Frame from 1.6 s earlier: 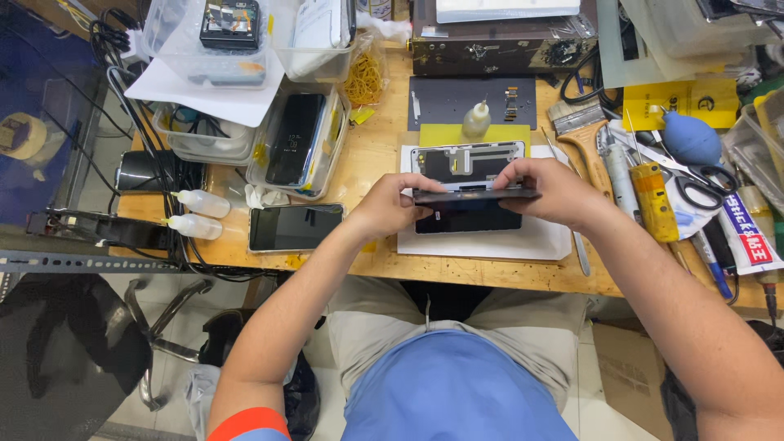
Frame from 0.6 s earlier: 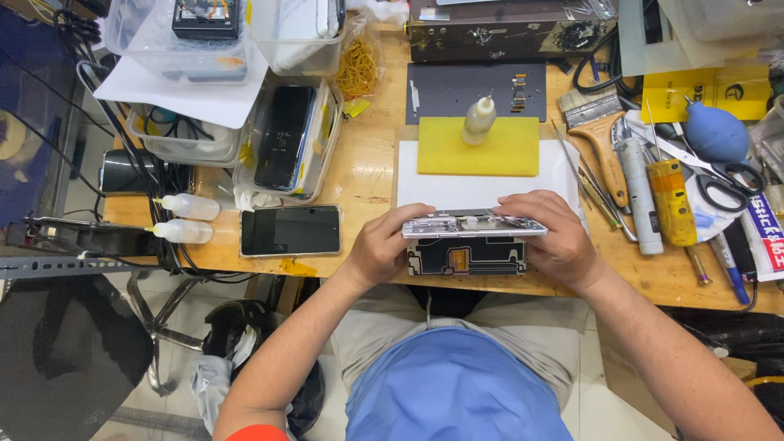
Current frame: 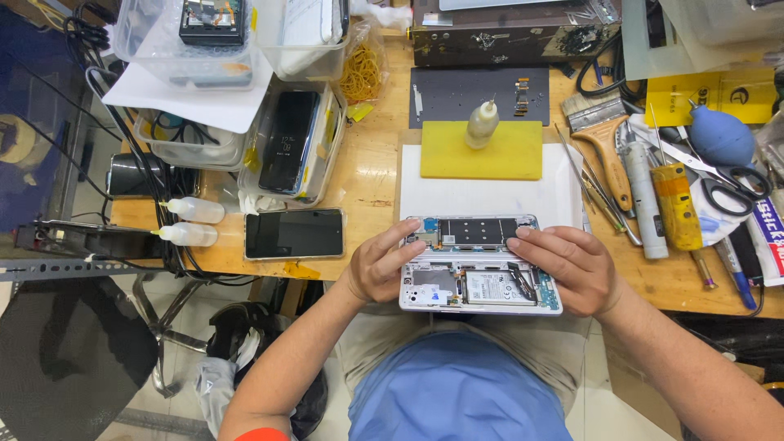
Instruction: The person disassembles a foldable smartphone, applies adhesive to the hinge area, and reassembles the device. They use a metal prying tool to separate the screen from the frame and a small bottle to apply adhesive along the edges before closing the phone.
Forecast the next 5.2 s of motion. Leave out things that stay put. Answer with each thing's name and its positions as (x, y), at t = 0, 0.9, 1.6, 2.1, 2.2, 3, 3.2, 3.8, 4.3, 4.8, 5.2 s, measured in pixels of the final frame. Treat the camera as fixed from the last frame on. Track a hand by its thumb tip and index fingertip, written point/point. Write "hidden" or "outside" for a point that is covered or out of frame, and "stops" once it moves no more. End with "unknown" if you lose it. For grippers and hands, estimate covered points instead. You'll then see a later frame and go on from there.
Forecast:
disassembled foldable smartphone: (478, 263) (480, 263) (444, 217) (442, 232) (441, 236) (432, 296) (429, 290) (430, 248) (422, 181) (430, 162) (445, 160)
small translucent needle-tip bottle: (483, 124) (483, 124) (483, 124) (483, 124) (483, 124) (483, 124) (483, 124) (483, 124) (483, 124) (591, 64) (579, 72)
left hand: (423, 271)/(423, 255) (422, 261)/(427, 271) (426, 256)/(423, 232) (402, 347)/(345, 239) (388, 332)/(348, 251) (404, 322)/(427, 318) (403, 313)/(428, 306) (410, 256)/(431, 248) (418, 190)/(427, 180) (430, 179)/(435, 170) (438, 182)/(444, 171)
right hand: (522, 275)/(522, 275) (527, 273)/(526, 274) (503, 225)/(483, 213) (467, 209)/(458, 201) (464, 210)/(453, 205) (455, 246)/(436, 249) (448, 241)/(433, 246) (443, 155)/(406, 159) (488, 140)/(497, 71) (577, 70)/(606, 43) (565, 79)/(587, 59)

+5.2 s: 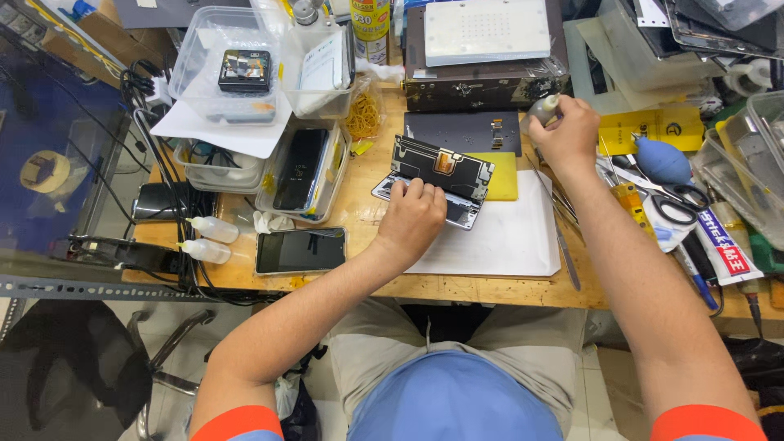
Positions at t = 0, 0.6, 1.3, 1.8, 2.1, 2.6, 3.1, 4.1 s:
disassembled foldable smartphone: (436, 184) (440, 196) (446, 210) (447, 209) (447, 207) (446, 210) (452, 194) (452, 187)
left hand: (431, 203)/(436, 193) (434, 220)/(435, 216) (435, 235)/(443, 220) (444, 229)/(452, 217) (445, 225)/(451, 216) (448, 228)/(459, 218) (445, 211)/(452, 209) (446, 206)/(454, 199)
right hand: (533, 120)/(549, 104) (509, 238)/(511, 228) (495, 241)/(491, 225) (499, 236)/(491, 222) (499, 235)/(493, 221) (498, 238)/(492, 223) (483, 224)/(494, 212) (489, 215)/(494, 211)

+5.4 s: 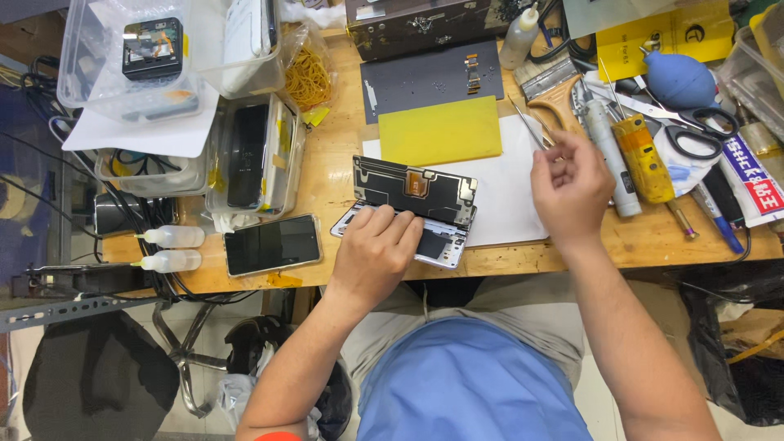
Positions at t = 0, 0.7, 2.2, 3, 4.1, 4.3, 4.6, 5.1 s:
disassembled foldable smartphone: (410, 211) (399, 198) (402, 195) (401, 201) (422, 200) stops
small translucent needle-tip bottle: (519, 38) (536, 57) (509, 207) (516, 38) (514, 45) stops
thin metal prying tool: (532, 131) (532, 131) (532, 131) (532, 131) (559, 242) (536, 238) (532, 229) (530, 229)
left hand: (413, 223)/(417, 223) (398, 206)/(401, 227) (402, 216)/(406, 213) (396, 210)/(401, 232) (424, 222)/(425, 222) (424, 223)/(425, 221) (423, 223)/(425, 221) (422, 220)/(426, 215)
right hand: (544, 153)/(555, 134) (517, 63)/(556, 60) (522, 213)/(495, 189) (504, 50)/(531, 24) (524, 231)/(528, 232) (503, 226)/(509, 229) (496, 215)/(497, 217) (496, 212)/(494, 215)

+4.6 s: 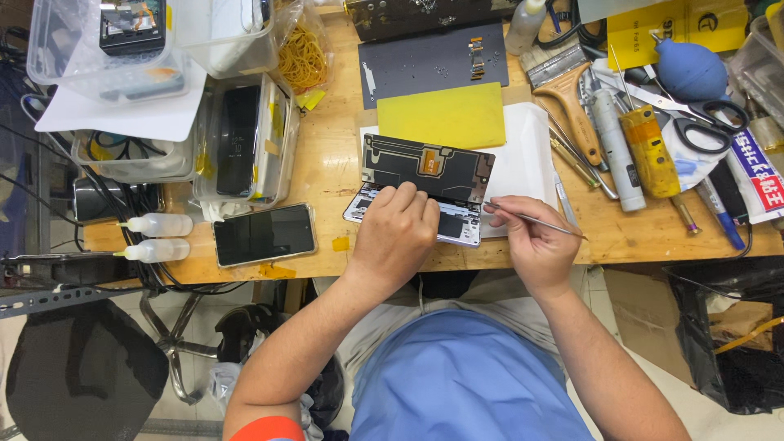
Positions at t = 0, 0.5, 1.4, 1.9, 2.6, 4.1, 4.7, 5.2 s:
disassembled foldable smartphone: (423, 190) (421, 186) (420, 189) (406, 190) (405, 197) (412, 184) stops
thin metal prying tool: (537, 222) (534, 221) (528, 224) (523, 229) (535, 228) (533, 209) (536, 208) (525, 210)
left hand: (423, 214)/(426, 211) (422, 210)/(427, 205) (421, 214)/(425, 206) (400, 212)/(416, 201) (400, 213)/(416, 204) (409, 209)/(422, 197) stops
right hand: (500, 206)/(500, 208) (500, 203)/(497, 206) (497, 203)/(496, 207) (491, 202)/(491, 206) (497, 206)/(495, 211) (502, 190)/(501, 195) (503, 189)/(502, 193) (493, 195)/(494, 198)

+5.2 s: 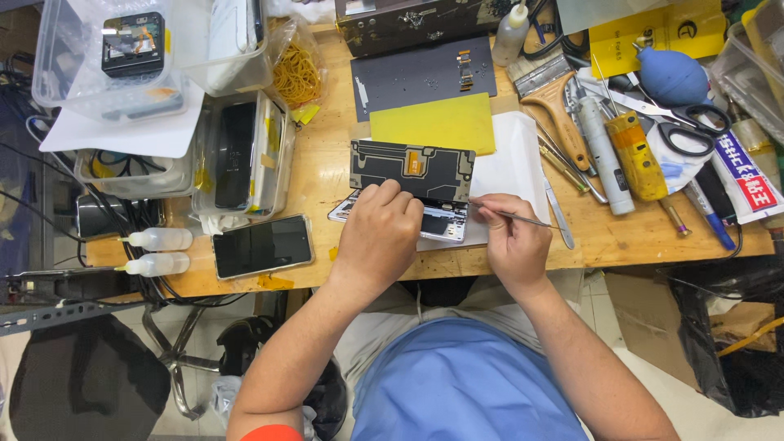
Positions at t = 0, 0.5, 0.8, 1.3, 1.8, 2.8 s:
left hand: (403, 220)/(411, 210) (405, 207)/(415, 199) (410, 206)/(419, 200) (410, 208)/(418, 200) (410, 211)/(418, 200) (414, 206)/(427, 197)

